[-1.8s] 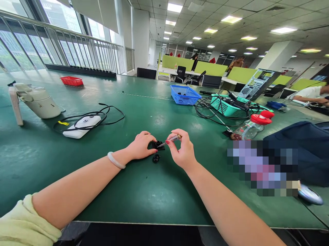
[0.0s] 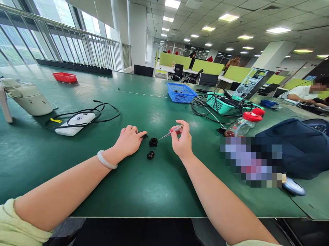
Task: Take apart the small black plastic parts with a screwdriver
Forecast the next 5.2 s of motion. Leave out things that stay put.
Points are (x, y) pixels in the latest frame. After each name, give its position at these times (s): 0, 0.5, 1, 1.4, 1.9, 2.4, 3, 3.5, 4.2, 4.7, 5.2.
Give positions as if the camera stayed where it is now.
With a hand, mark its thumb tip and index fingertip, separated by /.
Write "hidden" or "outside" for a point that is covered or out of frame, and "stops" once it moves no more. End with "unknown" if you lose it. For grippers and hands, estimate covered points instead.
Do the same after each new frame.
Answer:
square black plastic housing: (153, 142) (154, 143) (152, 147) (85, 147) (60, 142) (60, 142) (60, 142) (60, 142) (60, 142) (64, 143) hidden
round black plastic insert: (151, 155) hidden hidden hidden (42, 150) (43, 123) (52, 130) (53, 132) (49, 130) hidden hidden
left hand: (142, 138)/(146, 133) (161, 152)/(161, 138) (152, 150)/(157, 146) (87, 149)/(92, 141) (54, 148)/(47, 142) (49, 123)/(51, 121) (58, 132)/(59, 127) (58, 134)/(58, 131) (51, 127)/(49, 131) (66, 128)/(59, 137) (62, 134)/(59, 141)

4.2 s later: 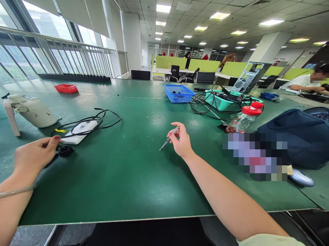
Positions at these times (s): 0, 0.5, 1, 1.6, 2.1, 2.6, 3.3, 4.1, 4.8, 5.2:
flat black plastic clip: (52, 160) hidden hidden hidden hidden hidden (63, 146) hidden (65, 147) (64, 149)
left hand: (57, 137)/(55, 141) (71, 137)/(65, 146) (67, 143)/(65, 150) (72, 143)/(66, 149) unknown

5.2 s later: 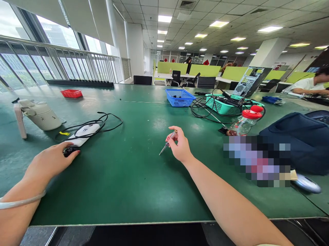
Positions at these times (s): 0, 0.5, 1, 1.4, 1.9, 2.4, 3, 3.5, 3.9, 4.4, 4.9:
square black plastic housing: (71, 150) (104, 150) (156, 150) (154, 149) (155, 149) stops
flat black plastic clip: (67, 150) (97, 150) (128, 149) (148, 148) stops
left hand: (79, 149)/(72, 146) (105, 150)/(104, 144) (154, 152)/(159, 144) (153, 154)/(156, 143) (153, 154)/(155, 148) (154, 153)/(158, 149) (154, 152)/(157, 149) (154, 152)/(158, 150) (154, 152)/(158, 150) (154, 152)/(157, 150) (155, 152)/(157, 147)
right hand: (167, 138)/(168, 130) (166, 138)/(169, 128) (164, 140)/(169, 139) (161, 142)/(167, 144) (159, 143)/(164, 145) (170, 133)/(176, 130) (172, 133)/(178, 129) (171, 133)/(176, 129) (172, 131)/(178, 129) (169, 134)/(176, 132) (169, 132)/(176, 131)

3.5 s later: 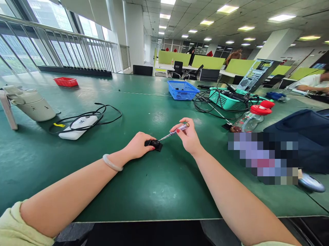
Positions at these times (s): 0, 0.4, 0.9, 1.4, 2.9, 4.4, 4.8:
square black plastic housing: (158, 146) (157, 145) (157, 145) (158, 144) (157, 143) (157, 139) (155, 141)
left hand: (156, 147)/(159, 144) (155, 147)/(159, 145) (155, 147)/(158, 144) (156, 147)/(158, 141) (152, 145)/(157, 136) (154, 143)/(156, 134) (146, 138)/(149, 135)
right hand: (174, 127)/(180, 123) (175, 125)/(181, 123) (171, 129)/(179, 127) (172, 126)/(179, 125) (171, 131)/(169, 123) (164, 133)/(167, 127) (177, 127)/(181, 122)

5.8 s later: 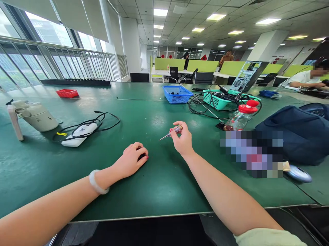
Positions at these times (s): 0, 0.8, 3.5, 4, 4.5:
square black plastic housing: (142, 156) hidden hidden hidden (72, 149)
right hand: (170, 129)/(173, 125) (168, 130)/(170, 126) (165, 132)/(166, 128) stops

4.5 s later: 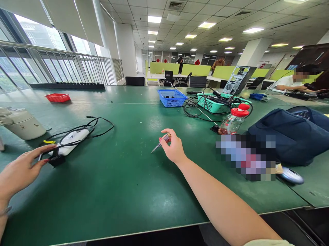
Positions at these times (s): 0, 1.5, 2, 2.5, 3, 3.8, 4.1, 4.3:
square black plastic housing: (57, 161) hidden (148, 148) (149, 151) stops
right hand: (160, 138)/(161, 134) (160, 139)/(159, 133) (157, 141)/(160, 144) (160, 135)/(165, 145) (157, 140)/(160, 148) (162, 131)/(167, 141) (165, 124)/(169, 137) (165, 124)/(168, 136)

